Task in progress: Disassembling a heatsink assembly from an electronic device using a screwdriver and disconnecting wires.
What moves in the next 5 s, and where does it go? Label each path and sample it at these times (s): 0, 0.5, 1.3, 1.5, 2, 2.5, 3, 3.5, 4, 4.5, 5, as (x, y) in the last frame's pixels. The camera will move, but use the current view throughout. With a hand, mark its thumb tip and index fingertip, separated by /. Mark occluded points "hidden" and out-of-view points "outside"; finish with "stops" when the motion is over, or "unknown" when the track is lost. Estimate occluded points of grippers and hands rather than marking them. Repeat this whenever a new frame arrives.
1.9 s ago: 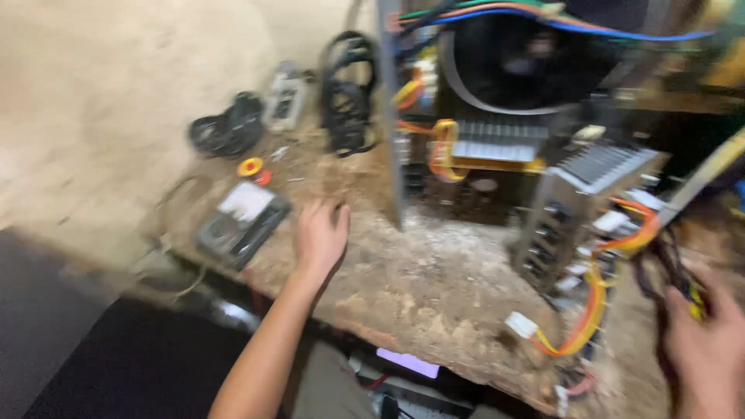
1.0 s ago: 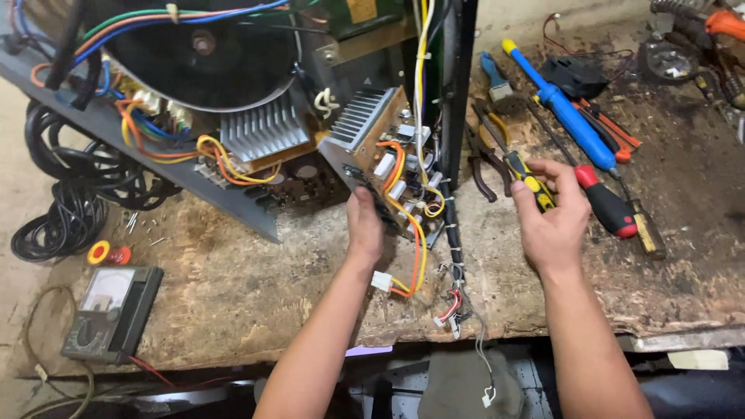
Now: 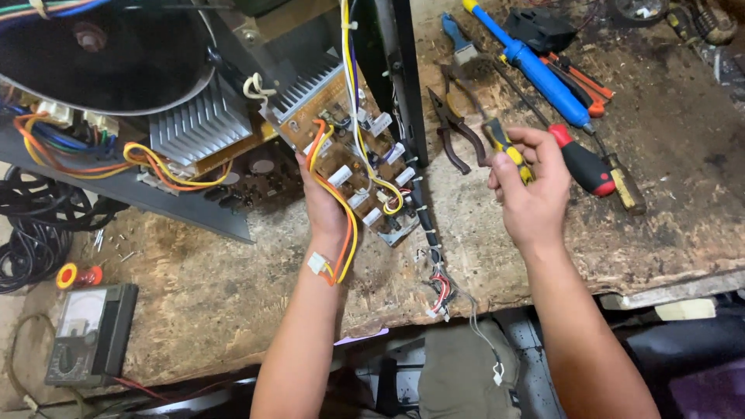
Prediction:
finned heatsink with circuit board: (343, 149) (348, 146) (348, 141) (348, 142) (351, 146) (364, 155) (375, 155) (355, 147) (359, 146) stops
yellow and black screwdriver: (505, 147) (462, 282) (451, 273) (451, 275) (450, 277) (441, 277) (428, 272) (439, 271) (413, 260) (399, 251) (478, 286)
left hand: (307, 147)/(356, 125) (290, 165)/(331, 141) (291, 169)/(306, 161) (292, 171)/(305, 162) (290, 174)/(306, 165) (304, 183)/(344, 174) (311, 179)/(356, 185) (303, 173)/(345, 189) (297, 170)/(344, 192) (300, 171)/(345, 195) (303, 177)/(345, 200)
right hand: (506, 154)/(513, 132) (463, 296)/(458, 267) (449, 284)/(447, 262) (451, 285)/(445, 264) (448, 287)/(443, 264) (443, 274)/(440, 277) (433, 265)/(441, 291) (431, 275)/(441, 260) (415, 278)/(424, 271) (401, 256)/(412, 263) (402, 255)/(404, 250)

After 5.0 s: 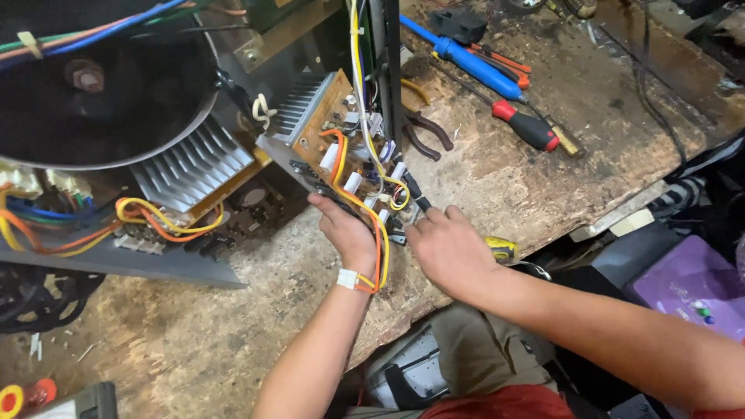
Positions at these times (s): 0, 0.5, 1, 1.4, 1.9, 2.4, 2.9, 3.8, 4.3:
yellow and black screwdriver: (495, 247) (479, 191) (480, 253) (465, 254) (461, 242) (448, 247) (465, 248) (439, 245) (441, 246)
left hand: (307, 192)/(353, 204) (313, 198)/(352, 205) (316, 197)/(354, 201) (306, 186)/(353, 190) (311, 197)/(354, 203) (309, 193)/(357, 196) (316, 197)/(359, 203) (318, 200)/(358, 204) (337, 213)/(340, 210)
right hand: (418, 242)/(416, 238) (495, 175)/(480, 175) (480, 265)/(471, 241) (464, 259)/(451, 244) (460, 248)/(450, 233) (455, 248)/(455, 260) (474, 225)/(457, 234) (447, 257)/(453, 244) (444, 254)/(440, 245)

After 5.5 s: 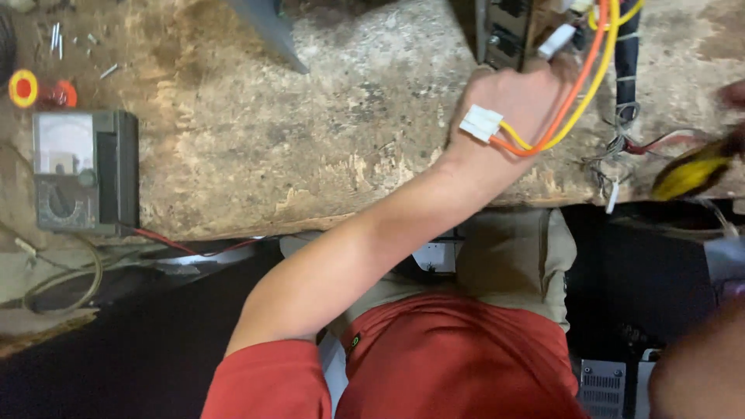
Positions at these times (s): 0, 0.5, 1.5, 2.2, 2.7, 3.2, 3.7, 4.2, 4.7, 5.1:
finned heatsink with circuit board: (530, 29) outside outside outside outside outside outside outside outside outside
yellow and black screwdriver: hidden hidden (691, 28) (744, 98) outside outside outside (731, 60) (717, 45) (741, 24)
left hand: (531, 100)/(531, 95) (151, 86)/(155, 75) (290, 63)/(309, 93) (545, 0)/outside (532, 0)/(507, 3) (396, 28)/(399, 57) outside outside outside outside

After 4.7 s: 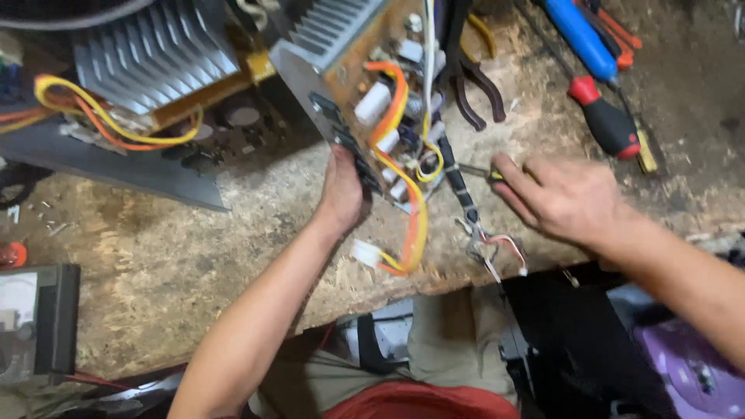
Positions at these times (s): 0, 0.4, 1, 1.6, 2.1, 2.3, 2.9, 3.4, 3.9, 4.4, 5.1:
finned heatsink with circuit board: (363, 99) (351, 92) (355, 83) (350, 90) (349, 97) (348, 95) (354, 99) (349, 99) (356, 100) stops
yellow and black screwdriver: (495, 176) (498, 166) (473, 161) (569, 182) (564, 192) (569, 178) (558, 162) (623, 165) (598, 240) (562, 205) (523, 165)
left hand: (335, 147)/(365, 117) (316, 138)/(336, 133) (321, 137)/(350, 133) (320, 140)/(343, 129) (320, 138)/(342, 131) (320, 139)/(342, 133) (321, 138)/(353, 135) (322, 153)/(326, 148) (427, 256)/(430, 224) (361, 272)/(361, 263) (65, 255)/(64, 253)
right hand: (493, 187)/(497, 160) (495, 176)/(516, 171) (498, 193)/(493, 169) (478, 178)/(482, 170) (462, 169)/(465, 168) (473, 171)/(475, 170) (465, 168)/(468, 167) (505, 154)/(513, 152) (472, 245)/(471, 229) (531, 184)/(520, 176) (513, 177)/(520, 141)

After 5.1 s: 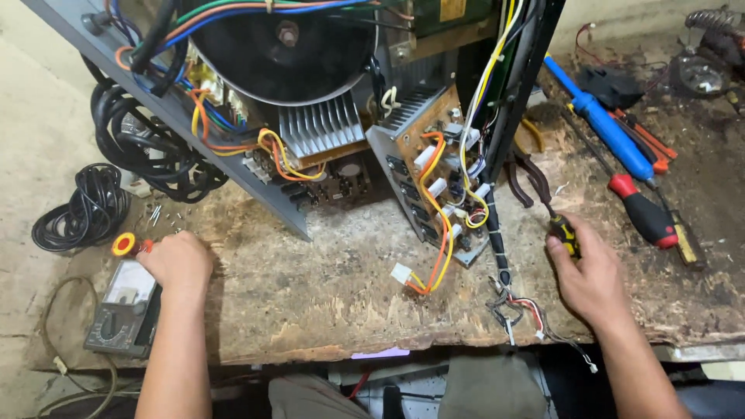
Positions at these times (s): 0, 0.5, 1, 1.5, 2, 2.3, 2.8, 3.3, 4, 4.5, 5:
finned heatsink with circuit board: (431, 172) (430, 171) (437, 177) (443, 185) (457, 195) (462, 191) (458, 189) (460, 190) (456, 186) (460, 183) (456, 175)
yellow and black screwdriver: (562, 233) (600, 224) (529, 226) (516, 225) (560, 224) (668, 275) (584, 305) (585, 305) (577, 310) (584, 270) (613, 233)
left hand: (192, 250)/(189, 250) (367, 195)/(387, 176) (414, 199)/(434, 173) (382, 191)/(412, 172) (410, 188)/(399, 164) (465, 150)/(436, 128) (457, 146)/(436, 129) (455, 148)/(430, 133) (452, 148)/(426, 135) (454, 151)/(426, 141) (450, 146)/(422, 138)
right hand: (554, 241)/(560, 214) (590, 231)/(611, 192) (513, 235)/(502, 226) (491, 218)/(490, 203) (526, 223)/(520, 204) (645, 280)/(659, 244) (580, 318)/(586, 278) (579, 319)/(584, 279) (562, 322)/(571, 280) (583, 285)/(590, 243) (617, 238)/(598, 226)

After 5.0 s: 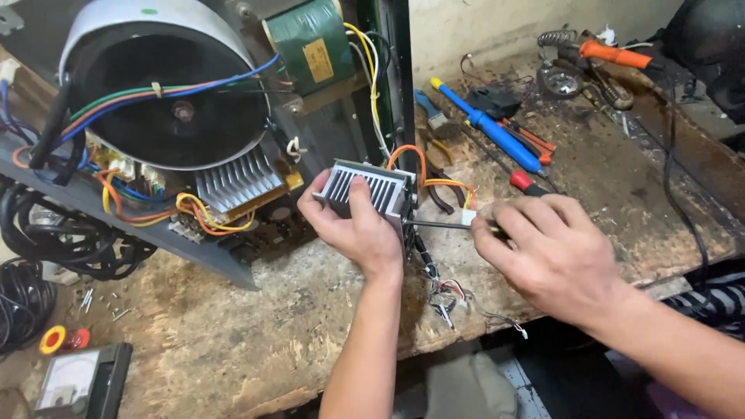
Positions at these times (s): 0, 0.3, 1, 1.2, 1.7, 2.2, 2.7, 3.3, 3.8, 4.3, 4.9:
finned heatsink with circuit board: (370, 204) (370, 205) (370, 201) (372, 203) (371, 204) (371, 201) (369, 199) (364, 208) (366, 227) (368, 222) (365, 205)
yellow and black screwdriver: (489, 228) (458, 229) (561, 245) (552, 234) (546, 235) hidden hidden hidden hidden hidden hidden
left hand: (354, 181)/(330, 179) (353, 179)/(329, 176) (353, 179)/(330, 174) (361, 178)/(333, 177) (362, 179)/(334, 177) (360, 179)/(332, 176) (360, 178)/(332, 176) (352, 196)/(325, 192) (310, 240)/(307, 216) (298, 233)/(303, 218) (331, 208)/(321, 194)
right hand: (492, 232)/(479, 225) (458, 239)/(476, 241) (454, 229)/(445, 230) (437, 235)/(444, 234) (427, 230)/(431, 230) (424, 220)/(417, 222) (411, 220)/(410, 217) (411, 235)/(408, 234) (425, 258)/(426, 243) (430, 246)/(428, 237) (413, 234)/(413, 227)

